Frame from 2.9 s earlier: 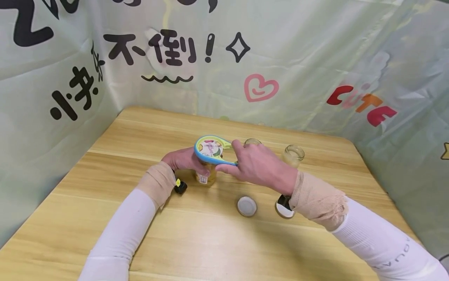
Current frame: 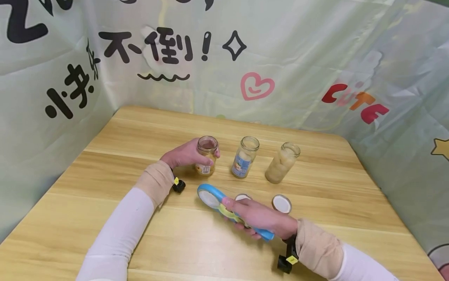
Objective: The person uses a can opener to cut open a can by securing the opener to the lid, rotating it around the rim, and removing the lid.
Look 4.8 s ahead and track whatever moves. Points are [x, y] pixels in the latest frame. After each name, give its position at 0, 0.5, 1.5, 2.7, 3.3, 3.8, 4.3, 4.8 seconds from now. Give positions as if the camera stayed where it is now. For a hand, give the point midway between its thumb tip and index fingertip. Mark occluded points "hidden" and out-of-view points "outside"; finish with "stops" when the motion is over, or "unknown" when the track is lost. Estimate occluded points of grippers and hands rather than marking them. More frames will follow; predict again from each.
blue and yellow jar opener: [232, 213] [228, 216] [228, 217] [227, 220] [227, 220] [226, 221] [229, 217] [245, 209]
round jar lid with printed top and white underside: [208, 198] [207, 197] [210, 196] [219, 181] stops
right hand: [229, 212] [225, 213] [224, 213] [220, 221] [220, 220] [222, 215] [226, 214] [241, 204]

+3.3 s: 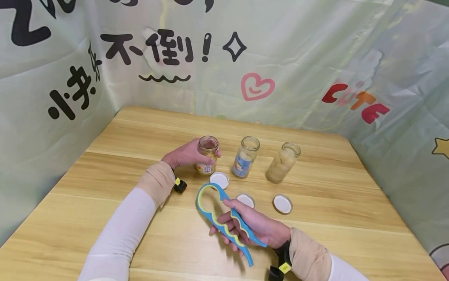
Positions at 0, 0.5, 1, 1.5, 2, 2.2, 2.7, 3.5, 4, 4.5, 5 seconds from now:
blue and yellow jar opener: [227, 220] [227, 220] [230, 217] [245, 209] [280, 191] [293, 187] [332, 177] [330, 185] [328, 191] [328, 195] [328, 198]
right hand: [221, 219] [223, 215] [226, 213] [242, 204] [277, 184] [291, 181] [331, 170] [330, 180] [329, 189] [330, 193] [330, 193]

